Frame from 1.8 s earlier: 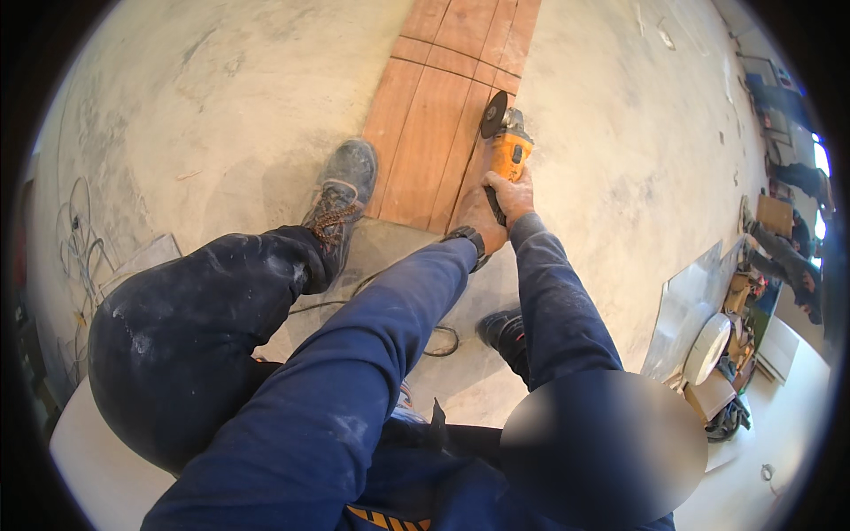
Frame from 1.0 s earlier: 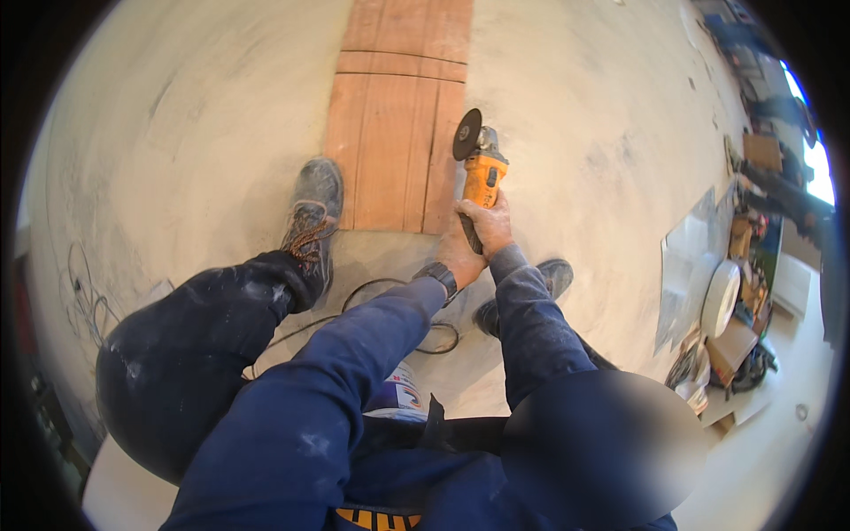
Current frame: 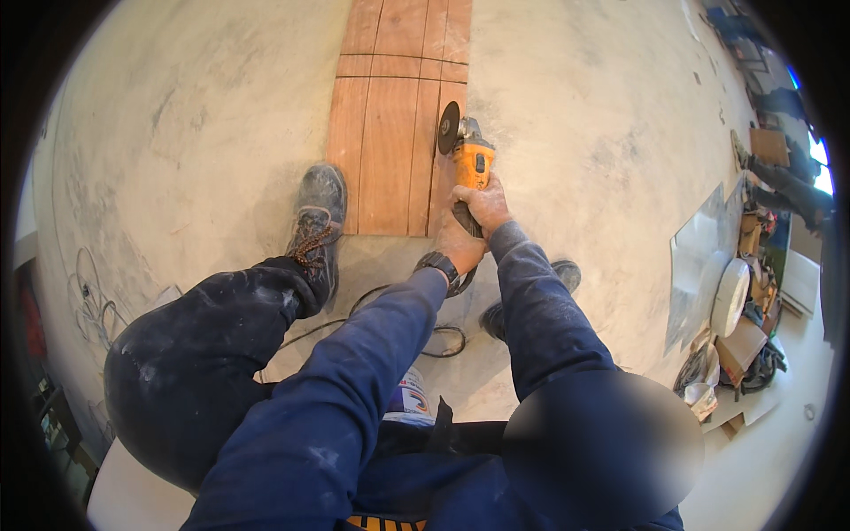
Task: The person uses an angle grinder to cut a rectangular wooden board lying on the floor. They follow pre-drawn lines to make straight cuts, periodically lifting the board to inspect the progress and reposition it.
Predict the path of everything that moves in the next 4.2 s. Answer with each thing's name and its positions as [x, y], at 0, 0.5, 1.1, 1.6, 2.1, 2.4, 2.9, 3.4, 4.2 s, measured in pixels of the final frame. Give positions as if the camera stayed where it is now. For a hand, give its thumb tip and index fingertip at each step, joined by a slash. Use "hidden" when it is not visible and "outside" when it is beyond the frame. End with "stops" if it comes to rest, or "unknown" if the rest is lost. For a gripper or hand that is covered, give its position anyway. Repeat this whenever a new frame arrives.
orange angle grinder: [474, 162] [472, 163] [472, 157] [473, 155] [477, 120] [478, 115] [479, 112] [478, 103] [475, 126]
left hand: [494, 236]/[453, 207] [494, 236]/[450, 208] [498, 229]/[459, 190] [500, 223]/[465, 186] [500, 188]/[470, 154] [497, 184]/[462, 150] [499, 177]/[462, 144] [500, 169]/[464, 136] [500, 198]/[471, 158]
right hand: [453, 192]/[467, 175] [454, 192]/[467, 176] [452, 185]/[466, 170] [455, 182]/[467, 167] [458, 149]/[470, 137] [460, 143]/[470, 131] [460, 139]/[471, 127] [461, 129]/[473, 118] [458, 154]/[470, 139]

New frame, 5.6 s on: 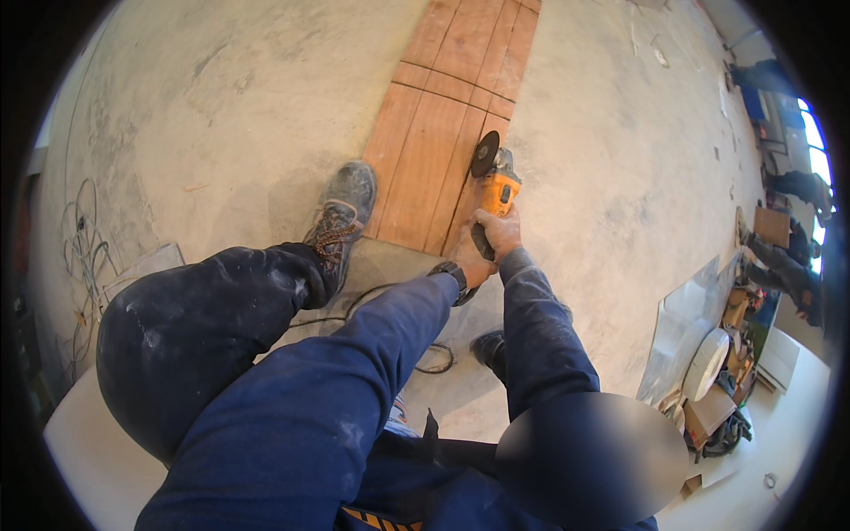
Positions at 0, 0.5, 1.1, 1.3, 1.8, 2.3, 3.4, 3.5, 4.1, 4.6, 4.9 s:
orange angle grinder: [498, 192] [494, 196] [483, 223] [481, 254] [526, 298] [528, 298] [553, 288] stops
rectangular wooden board with drawn lines: [456, 88] [456, 88] [456, 88] [456, 88] [456, 88] [456, 88] [456, 88] [456, 88] [451, 90] [496, 36] outside
left hand: [502, 262]/[477, 220] [498, 264]/[473, 223] [489, 288]/[468, 247] [472, 311]/[458, 271] [473, 329]/[460, 287] [470, 324]/[454, 280] [357, 237]/[326, 215] [352, 233]/[319, 213] [347, 203]/[327, 201] [335, 110]/[307, 113] outside
right hand: [475, 212]/[490, 200] [470, 219]/[486, 204] [458, 242]/[476, 227] [451, 263]/[473, 248] [514, 265]/[494, 258] [500, 256]/[482, 251] [503, 273]/[518, 284] [502, 275]/[518, 287] [424, 241]/[451, 240] [562, 200]/[551, 215] [757, 252]/[725, 239]

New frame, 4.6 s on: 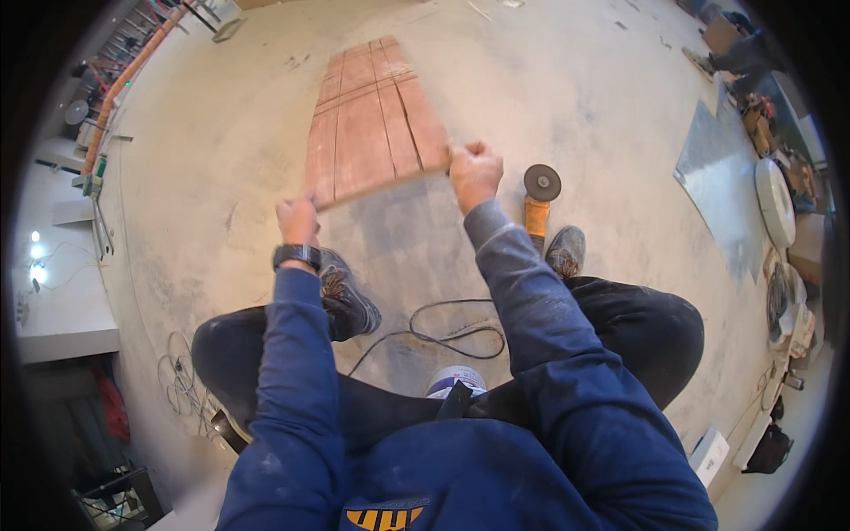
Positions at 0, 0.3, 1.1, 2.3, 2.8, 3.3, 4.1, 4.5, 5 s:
orange angle grinder: [537, 215] [537, 215] [537, 215] [537, 215] [537, 215] [537, 215] [537, 215] [534, 217] [511, 214]
rectangular wooden board with drawn lines: [365, 96] [341, 74] [350, 76] [383, 106] [393, 145] [396, 148] [374, 171] stops
left hand: [311, 187]/[301, 199] [239, 126]/[229, 147] [242, 149]/[234, 164] [359, 189]/[366, 198] [378, 248]/[376, 254] [399, 259]/[380, 259] [408, 281]/[382, 287] [416, 276]/[392, 283] [498, 310]/[492, 284]
right hand: [450, 141]/[456, 155] [448, 36]/[450, 55] [441, 74]/[453, 79] [503, 174]/[502, 165] [469, 237]/[482, 233] [467, 235]/[481, 223] [464, 239]/[478, 223] [521, 246]/[551, 238] [501, 235]/[512, 232]

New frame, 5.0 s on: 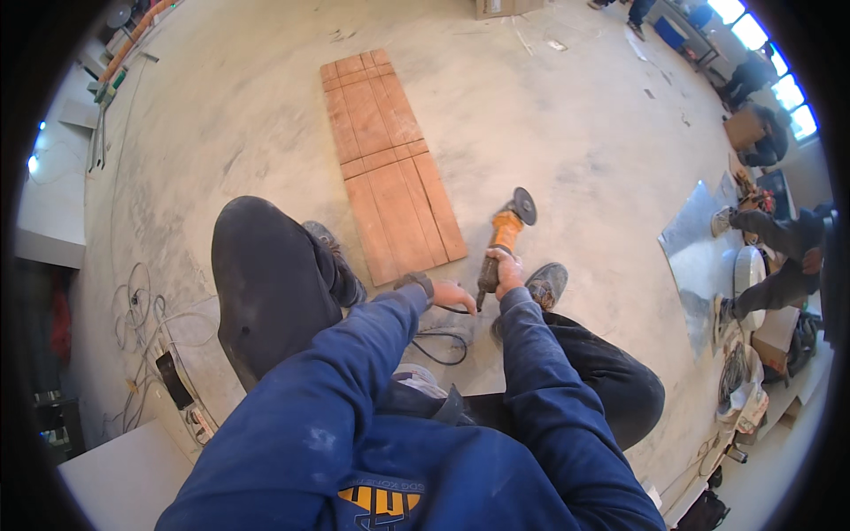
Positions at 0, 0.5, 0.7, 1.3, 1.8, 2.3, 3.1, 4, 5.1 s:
orange angle grinder: [506, 232] [497, 135] [447, 178] [463, 206] [462, 212] [450, 208] [428, 189] [414, 160] [412, 159]
left hand: [472, 318]/[469, 295] [504, 236]/[481, 195] [480, 237]/[479, 228] [472, 273]/[474, 265] [478, 283]/[472, 266] [481, 282]/[472, 264] [476, 256]/[457, 234] [471, 209]/[458, 201] [469, 205]/[457, 200]
right hand: [489, 251]/[498, 251] [494, 179]/[507, 164] [466, 206]/[468, 197] [493, 198]/[461, 205] [488, 207]/[467, 215] [449, 236]/[457, 224] [436, 226]/[445, 214] [431, 194]/[437, 185] [428, 193]/[436, 182]

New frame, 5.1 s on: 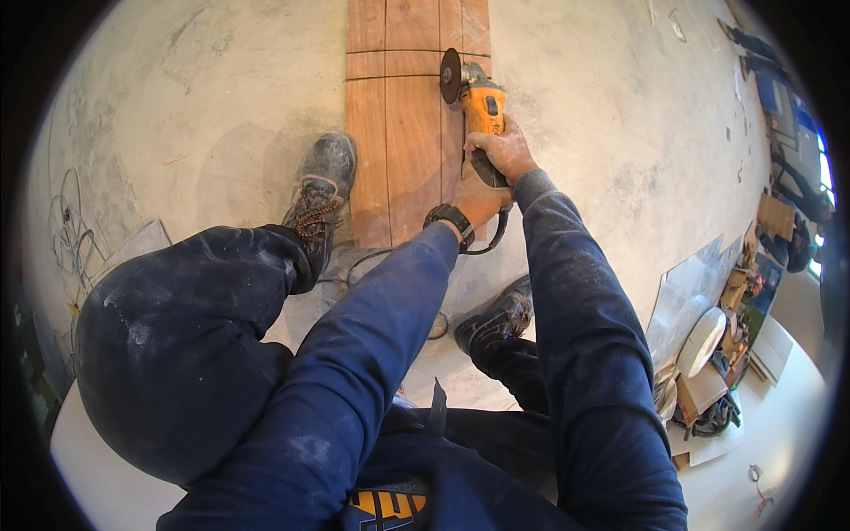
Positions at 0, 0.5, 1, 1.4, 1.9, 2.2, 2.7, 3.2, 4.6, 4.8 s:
orange angle grinder: [483, 112] [484, 109] [482, 110] [480, 113] [480, 115] [480, 118] [480, 123] [480, 127] [481, 139] [480, 142]
left hand: [520, 191]/[503, 168] [519, 190]/[502, 165] [518, 192]/[492, 158] [518, 194]/[497, 160] [512, 191]/[496, 169] [510, 194]/[495, 177] [503, 198]/[493, 197] [502, 201]/[493, 196] [496, 219]/[483, 209] [502, 216]/[488, 197]
right hand: [470, 142]/[482, 124] [468, 139]/[479, 120] [466, 138]/[479, 120] [465, 142]/[480, 122] [463, 143]/[477, 125] [462, 146]/[477, 128] [461, 152]/[476, 133] [462, 154]/[478, 133] [462, 168]/[480, 146] [461, 171]/[478, 148]

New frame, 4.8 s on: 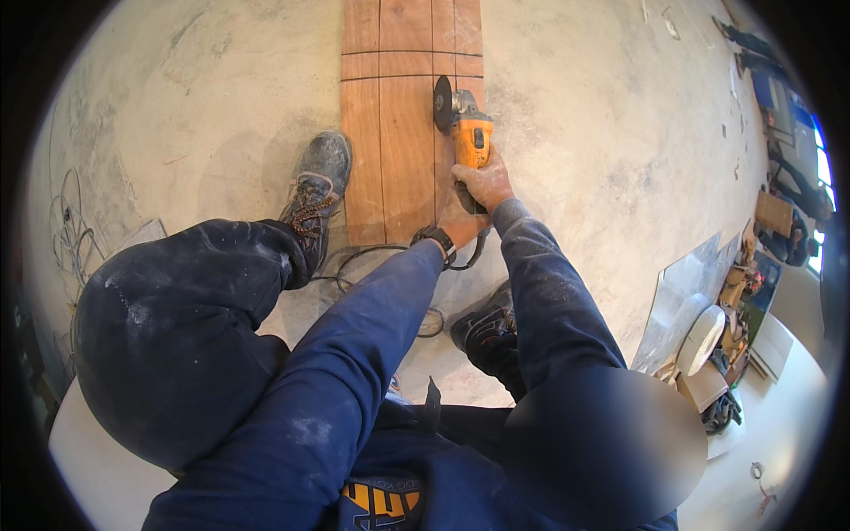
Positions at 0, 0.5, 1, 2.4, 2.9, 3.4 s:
orange angle grinder: [473, 141] [472, 150] [471, 152] [470, 162] [470, 166] [470, 171]
left hand: [496, 213]/[481, 194] [496, 221]/[482, 198] [498, 224]/[482, 195] [494, 239]/[466, 199] [488, 243]/[468, 206] [489, 244]/[474, 216]
right hand: [454, 169]/[472, 146] [454, 177]/[472, 152] [453, 179]/[472, 156] [452, 188]/[473, 164] [451, 191]/[475, 164] [451, 196]/[473, 172]

